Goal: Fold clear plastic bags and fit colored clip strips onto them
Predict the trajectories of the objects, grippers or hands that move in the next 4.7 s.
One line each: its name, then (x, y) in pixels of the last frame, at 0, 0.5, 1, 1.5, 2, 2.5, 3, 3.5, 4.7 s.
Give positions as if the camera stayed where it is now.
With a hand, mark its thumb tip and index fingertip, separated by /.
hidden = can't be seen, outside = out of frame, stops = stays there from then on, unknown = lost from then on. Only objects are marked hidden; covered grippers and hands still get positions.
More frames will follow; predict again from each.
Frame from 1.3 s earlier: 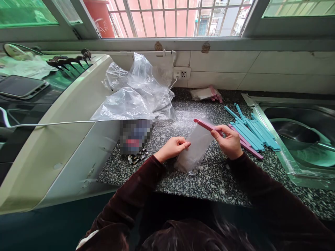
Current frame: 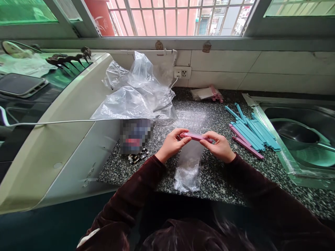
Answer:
folded clear plastic bag with pink clip strip: (189, 159) (191, 154) (189, 147) (185, 142) (186, 143) (190, 156) (193, 157) (198, 136) (208, 91)
left hand: (192, 138)/(189, 134) (186, 132)/(184, 135) (180, 128)/(179, 128) (174, 125)/(172, 124) (175, 125)/(174, 125) (186, 134)/(182, 136) (193, 132)/(189, 135) (204, 130)/(201, 134) (195, 91)/(191, 87)
right hand: (199, 140)/(201, 141) (196, 144)/(197, 145) (196, 145)/(196, 147) (195, 151)/(198, 155) (196, 147)/(198, 148) (203, 137)/(203, 133) (205, 136)/(204, 134) (213, 121)/(214, 121) (222, 90)/(223, 92)

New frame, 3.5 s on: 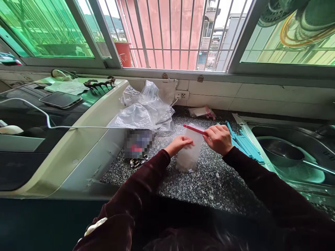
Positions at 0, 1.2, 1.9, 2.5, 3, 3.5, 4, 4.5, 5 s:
folded clear plastic bag with pink clip strip: (191, 146) (202, 110) stops
clear plastic bag: hidden hidden hidden (164, 120) (164, 120) (176, 115) (193, 132) (205, 162) (207, 170)
left hand: (196, 141)/(194, 145) (192, 110)/(188, 107) (192, 114)/(188, 109) (169, 112)/(170, 110) (163, 116)/(168, 114) (159, 116)/(163, 113) (168, 123)/(172, 121) (195, 147)/(197, 145) (201, 202)/(205, 194)
right hand: (203, 134)/(205, 134) (214, 110)/(216, 111) (212, 113)/(214, 114) (186, 113)/(186, 114) (173, 112)/(172, 114) (193, 113)/(194, 117) (216, 135)/(217, 139) (238, 173)/(239, 178) (247, 186)/(249, 191)

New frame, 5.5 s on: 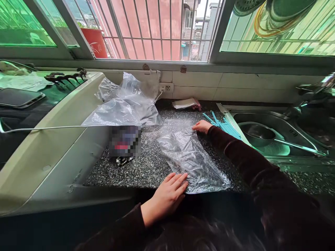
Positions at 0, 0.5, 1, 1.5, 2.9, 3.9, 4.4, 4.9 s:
clear plastic bag: (191, 159) (187, 163) (187, 166) (186, 164) (181, 156) (181, 156) (180, 155) (185, 158)
left hand: (184, 193)/(188, 184) (173, 198)/(177, 189) (158, 166)/(161, 160) (161, 136)/(163, 136) (174, 174)/(174, 162) (161, 128)/(162, 130) (155, 124)/(157, 125) (178, 164)/(178, 155)
right hand: (190, 128)/(196, 130) (197, 128)/(197, 129) (189, 129)/(188, 126) (194, 128)/(193, 130) (211, 173)/(216, 179) (192, 126)/(190, 124) (192, 125)/(191, 125) (158, 124)/(159, 121)

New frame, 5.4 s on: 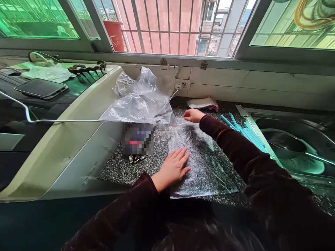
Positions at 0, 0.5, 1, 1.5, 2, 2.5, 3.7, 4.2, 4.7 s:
clear plastic bag: (199, 160) (193, 158) (196, 154) (200, 153) (203, 155) (206, 163) (203, 169) (204, 170) (203, 168)
left hand: (190, 169)/(189, 155) (181, 128)/(183, 126) (197, 158)/(197, 153) (207, 143)/(208, 140) (200, 146)/(203, 138) (188, 155)/(186, 155) (188, 183)/(186, 181) (199, 165)/(201, 154) (198, 167)/(197, 151)
right hand: (184, 120)/(183, 119) (203, 127)/(203, 127) (208, 119)/(206, 119) (217, 118)/(217, 121) (227, 134)/(227, 139) (234, 163)/(232, 165) (229, 187)/(228, 186) (206, 163)/(205, 155) (207, 159)/(206, 150)

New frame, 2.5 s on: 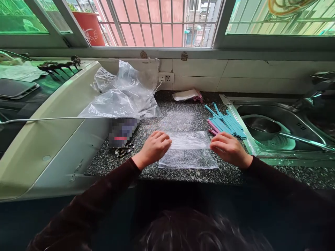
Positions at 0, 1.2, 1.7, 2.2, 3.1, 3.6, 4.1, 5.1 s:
clear plastic bag: (187, 149) (186, 155) (187, 156) (188, 155) (187, 155) (188, 156) (188, 155) (188, 165)
left hand: (170, 143)/(170, 144) (173, 169)/(172, 168) (183, 152)/(185, 142) (183, 154)/(183, 141) (194, 188)/(195, 164) (197, 186)/(197, 166) (189, 183)/(190, 164) (174, 168)/(176, 158)
right hand: (211, 146)/(210, 148) (209, 168)/(208, 167) (188, 150)/(188, 142) (191, 146)/(191, 139) (205, 155)/(203, 148) (208, 144)/(206, 142) (210, 148)/(213, 152) (201, 154)/(198, 150)

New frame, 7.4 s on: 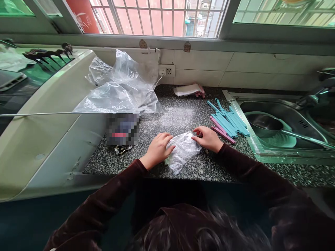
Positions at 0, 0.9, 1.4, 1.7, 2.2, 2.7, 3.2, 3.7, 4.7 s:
clear plastic bag: (183, 151) (182, 155) (181, 146) (181, 144) (179, 147) stops
left hand: (174, 145)/(174, 139) (180, 139)/(178, 138) (179, 132)/(175, 133) (173, 137)/(170, 133) (168, 138)/(169, 137) (162, 136)/(165, 136) (168, 144)/(168, 137) (170, 151)/(173, 146) (172, 161)/(172, 157)
right hand: (192, 137)/(193, 133) (193, 141)/(194, 143) (190, 138)/(190, 135) (190, 135)/(191, 137) (187, 139)/(186, 141) (184, 148)/(184, 149) (187, 152)/(184, 152) (190, 156)/(184, 156) (167, 139)/(168, 139)

